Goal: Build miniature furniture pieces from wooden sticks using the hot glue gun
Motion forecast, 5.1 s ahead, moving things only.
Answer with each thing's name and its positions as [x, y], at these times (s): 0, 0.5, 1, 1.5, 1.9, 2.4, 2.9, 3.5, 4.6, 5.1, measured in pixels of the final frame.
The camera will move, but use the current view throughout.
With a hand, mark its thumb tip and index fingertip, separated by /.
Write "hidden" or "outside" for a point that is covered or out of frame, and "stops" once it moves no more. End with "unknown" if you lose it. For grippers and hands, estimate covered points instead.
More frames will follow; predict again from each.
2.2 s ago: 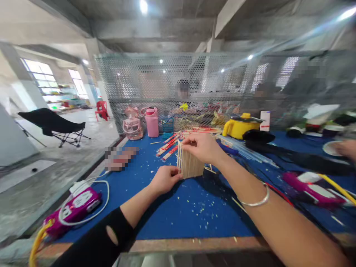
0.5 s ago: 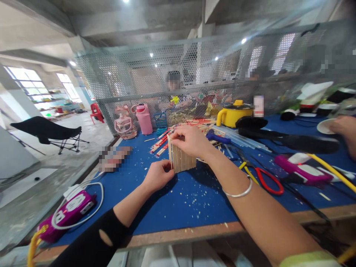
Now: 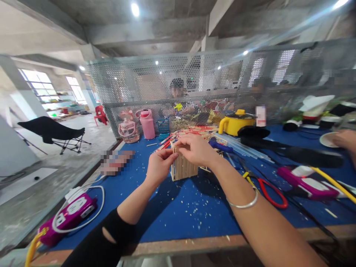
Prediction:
wooden stick furniture panel: [184, 163] [184, 163] [184, 162] [185, 162] [184, 162] [180, 160] [177, 162] [173, 164] [173, 162] [175, 159]
blue hot glue gun: [221, 146] [221, 146] [221, 146] [221, 146] [221, 146] [221, 146] [221, 146] [221, 146] [216, 142] [222, 137]
left hand: [179, 154]/[180, 151] [179, 152]/[180, 150] [177, 151]/[180, 148] [178, 151]/[179, 147] [180, 161]/[182, 156] [174, 166]/[174, 166] [163, 148]/[165, 147] [164, 151]/[166, 149] [166, 155]/[167, 154] [164, 152]/[168, 152]
right hand: [181, 149]/[174, 150] [177, 147]/[173, 150] [178, 147]/[173, 150] [179, 147]/[172, 149] [178, 147]/[173, 146] [190, 136]/[193, 128] [180, 149]/[183, 138] [176, 156]/[184, 147] [215, 144]/[214, 140] [216, 139]/[220, 138]

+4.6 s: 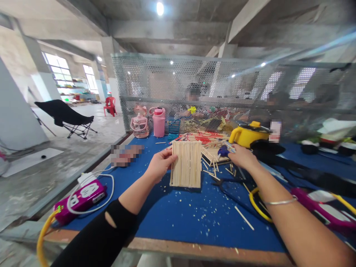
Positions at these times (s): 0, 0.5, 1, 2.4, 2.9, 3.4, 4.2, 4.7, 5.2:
wooden stick furniture panel: [186, 164] [190, 162] [187, 158] [186, 159] [175, 157] [174, 150] [176, 154] stops
blue hot glue gun: [229, 151] [238, 147] [228, 147] [222, 151] [224, 146] [217, 152] [198, 170] [196, 171] hidden
left hand: [181, 156]/[181, 155] [181, 153]/[183, 153] [180, 154]/[182, 156] [180, 154]/[183, 152] [166, 154]/[171, 157] [170, 150]/[171, 152] [173, 160]/[176, 152] stops
right hand: [227, 153]/[227, 149] [230, 148]/[234, 148] [225, 157]/[223, 162] [220, 159]/[224, 167] [220, 152]/[218, 160] [216, 159]/[217, 167] [201, 177]/[198, 177] [199, 176]/[198, 177] unknown

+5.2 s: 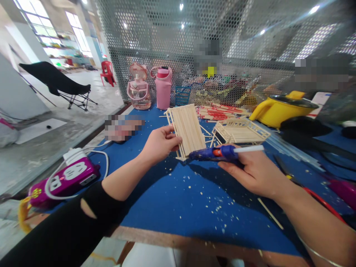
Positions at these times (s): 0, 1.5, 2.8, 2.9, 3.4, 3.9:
wooden stick furniture panel: [187, 131] [202, 144] [205, 142] [208, 143] [210, 144] [215, 145]
left hand: [184, 139]/[186, 129] [196, 154]/[196, 143] [197, 159]/[197, 145] [197, 159]/[199, 149] [195, 158]/[196, 158] [196, 159]/[197, 158]

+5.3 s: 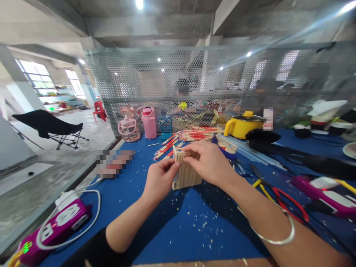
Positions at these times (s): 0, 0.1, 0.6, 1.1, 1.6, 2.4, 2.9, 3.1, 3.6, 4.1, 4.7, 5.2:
wooden stick furniture panel: [187, 169] [188, 169] [187, 169] [186, 167] [186, 168] [183, 162] [183, 162] [183, 162] [179, 164] [180, 165] [177, 169] [181, 161]
left hand: [181, 163]/[184, 162] [181, 162]/[183, 162] [182, 162]/[183, 164] [178, 182]/[179, 182] [177, 182]/[179, 182] [177, 180]/[178, 176] [177, 184]/[179, 171] [177, 183]/[179, 172] [166, 157]/[168, 154] [167, 159]/[171, 155] [165, 158]/[168, 153] [168, 160]/[170, 158]
right hand: [187, 157]/[182, 153] [187, 157]/[182, 154] [187, 157]/[182, 154] [186, 155]/[181, 152] [186, 155]/[181, 150] [191, 164]/[191, 161] [188, 170]/[188, 163] [188, 170]/[188, 162] [186, 176]/[185, 163] [188, 178]/[183, 170] [182, 183]/[179, 172] [187, 174]/[183, 162]

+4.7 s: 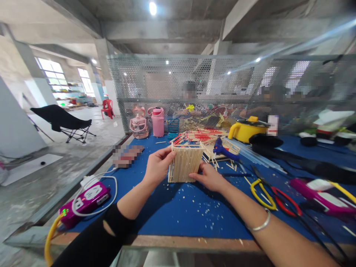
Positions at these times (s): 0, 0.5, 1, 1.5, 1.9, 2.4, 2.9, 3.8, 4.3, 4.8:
wooden stick furniture panel: [185, 163] [189, 157] [192, 160] [192, 161] [191, 164] [188, 170] stops
blue hot glue gun: [224, 150] [224, 150] [224, 150] [224, 150] [224, 150] [224, 150] [224, 150] [220, 148] [232, 136] [229, 173]
left hand: [177, 152]/[178, 148] [178, 154]/[180, 153] [183, 174]/[186, 168] unknown
right hand: [189, 175]/[186, 167] [194, 168]/[190, 158] [197, 166]/[192, 158] [197, 166]/[191, 158] [195, 168]/[190, 162] [201, 159]/[201, 159] outside [220, 155]/[221, 146] [226, 146]/[225, 145] [230, 184]/[221, 183]

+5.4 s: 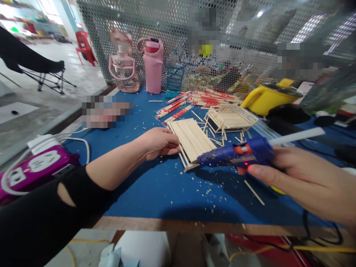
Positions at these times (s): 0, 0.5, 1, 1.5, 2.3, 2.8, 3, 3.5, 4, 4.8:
wooden stick furniture panel: [192, 142] [193, 142] [196, 141] [197, 125] [201, 122] [202, 126] [205, 129] stops
blue hot glue gun: [240, 154] [241, 154] [244, 134] [246, 122] [250, 126] stops
left hand: [182, 143]/[182, 139] [182, 143]/[182, 139] [184, 141]/[185, 135] [183, 129]/[189, 118] [187, 140]/[190, 131] [188, 146]/[187, 140] [188, 148]/[188, 144] [188, 147]/[186, 144] [188, 148]/[188, 144] [165, 109]/[163, 115]

